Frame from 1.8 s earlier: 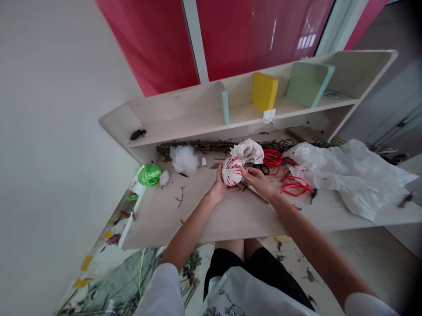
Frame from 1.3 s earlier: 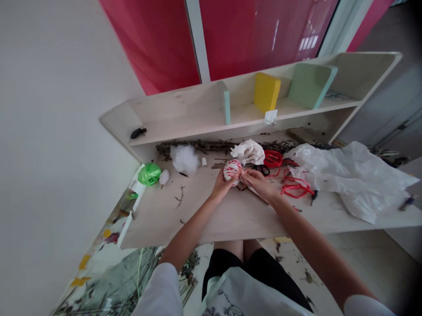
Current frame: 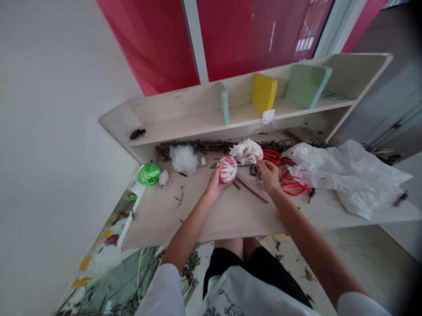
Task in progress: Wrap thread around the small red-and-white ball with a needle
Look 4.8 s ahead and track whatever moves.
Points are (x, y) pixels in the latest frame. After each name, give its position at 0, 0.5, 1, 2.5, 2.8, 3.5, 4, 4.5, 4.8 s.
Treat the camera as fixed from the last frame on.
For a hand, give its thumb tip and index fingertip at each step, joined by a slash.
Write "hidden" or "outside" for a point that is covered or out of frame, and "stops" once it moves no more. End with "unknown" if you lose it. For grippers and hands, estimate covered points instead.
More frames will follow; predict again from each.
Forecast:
left hand: (223, 164)/(227, 163) (211, 163)/(222, 161) (213, 164)/(226, 163) (229, 167)/(233, 169) (217, 164)/(228, 163) (216, 163)/(223, 162) (220, 165)/(233, 168) (225, 166)/(229, 167) (229, 167)/(232, 167)
right hand: (257, 158)/(258, 167) (246, 165)/(249, 174) (242, 168)/(247, 177) (243, 170)/(246, 178) (244, 169)/(247, 177) (249, 165)/(253, 172) (242, 171)/(244, 178) (242, 171)/(244, 178) (246, 167)/(247, 173)

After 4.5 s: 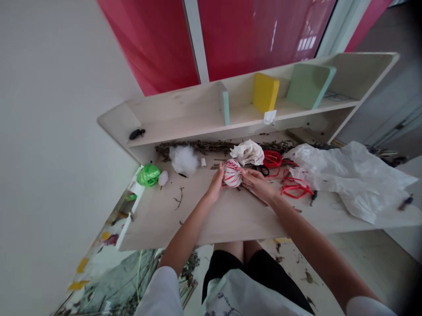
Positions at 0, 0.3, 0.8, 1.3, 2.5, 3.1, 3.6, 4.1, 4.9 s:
left hand: (226, 167)/(230, 168) (229, 169)/(232, 168) (216, 165)/(224, 163) (213, 164)/(222, 160) (226, 167)/(232, 169) (221, 167)/(228, 166) (220, 166)/(228, 165) (218, 165)/(228, 164) (222, 165)/(234, 170)
right hand: (243, 172)/(244, 180) (246, 169)/(248, 174) (248, 167)/(250, 172) (243, 171)/(246, 178) (240, 175)/(243, 182) (249, 167)/(247, 169) (249, 167)/(248, 169) (248, 167)/(247, 169) (245, 172)/(247, 178)

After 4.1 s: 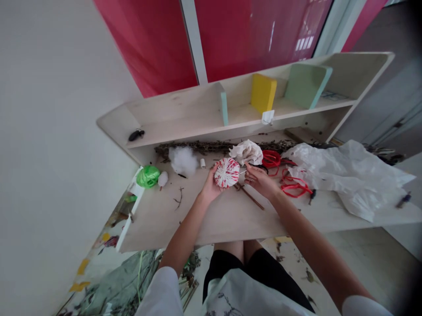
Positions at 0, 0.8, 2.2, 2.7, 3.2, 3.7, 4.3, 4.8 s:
red-and-white thread ball: (227, 173) (232, 173) (220, 166) (217, 166) (227, 171) (232, 176) stops
left hand: (217, 165)/(227, 164) (222, 165)/(233, 170) (210, 164)/(219, 163) (204, 161)/(223, 163) (218, 164)/(225, 163) (222, 165)/(234, 168) (227, 169)/(228, 177) (231, 170)/(235, 172)
right hand: (247, 167)/(245, 168) (244, 171)/(245, 178) (238, 173)/(242, 180) (246, 164)/(246, 173) (252, 162)/(253, 171) (245, 167)/(247, 176) stops

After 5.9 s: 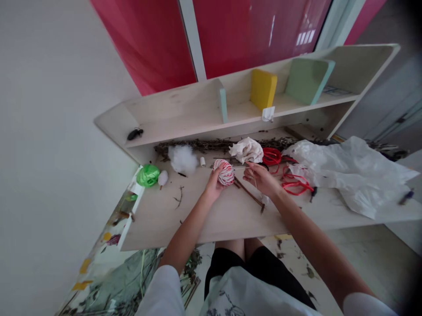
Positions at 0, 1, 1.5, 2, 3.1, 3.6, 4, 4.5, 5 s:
needle with white thread: (240, 165) hidden hidden (241, 169) (241, 165) (241, 165) (240, 166) (237, 168) (235, 172)
left hand: (223, 165)/(226, 164) (225, 167)/(233, 167) (220, 163)/(232, 165) (223, 165)/(225, 162) (212, 163)/(227, 164) (211, 163)/(227, 163) (212, 161)/(222, 160) (209, 161)/(222, 159) (207, 160)/(225, 161)
right hand: (249, 166)/(248, 168) (243, 168)/(244, 172) (241, 170)/(240, 172) (247, 166)/(246, 166) (247, 165)/(248, 169) (247, 164)/(246, 167) (246, 166)/(248, 170) (242, 170)/(246, 176) (239, 173)/(243, 178)

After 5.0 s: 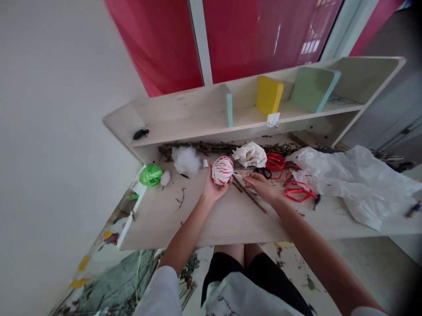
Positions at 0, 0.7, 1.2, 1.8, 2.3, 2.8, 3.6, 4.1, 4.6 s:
red-and-white thread ball: (222, 170) (240, 187) (232, 178) (229, 172) (229, 172) (226, 171) (224, 171) (217, 167) (218, 168)
twig wound with white thread: hidden hidden (253, 190) (255, 193) (246, 202) (246, 202) (246, 202) (240, 202) (243, 198)
left hand: (210, 162)/(229, 163) (242, 200)/(242, 177) (237, 186)/(231, 168) (236, 180)/(224, 166) (237, 180)/(224, 164) (235, 175)/(223, 163) (218, 163)/(224, 165) (204, 162)/(223, 161) (208, 163)/(224, 163)
right hand: (242, 176)/(245, 181) (245, 173)/(248, 179) (246, 174)/(250, 182) (242, 177)/(240, 183) (250, 171)/(247, 175) (244, 176)/(240, 179) (236, 180)/(237, 187) (240, 176)/(243, 183) (241, 176)/(244, 182)

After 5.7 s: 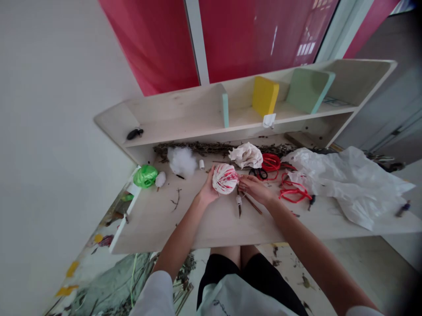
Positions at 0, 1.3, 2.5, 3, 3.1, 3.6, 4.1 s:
red-and-white thread ball: (225, 178) (225, 173) (222, 171) (221, 170) (221, 170) (223, 171) (220, 169)
needle with white thread: hidden (237, 176) (235, 175) (239, 169) (239, 169) (242, 168) (237, 169)
left hand: (214, 165)/(229, 171) (233, 181)/(222, 164) (221, 169)/(216, 166) unknown
right hand: (238, 178)/(238, 182) (239, 176)/(240, 183) (238, 177)/(238, 184) (247, 169)/(251, 176) (248, 168)/(253, 175) (253, 166)/(257, 175) (246, 172)/(255, 180)

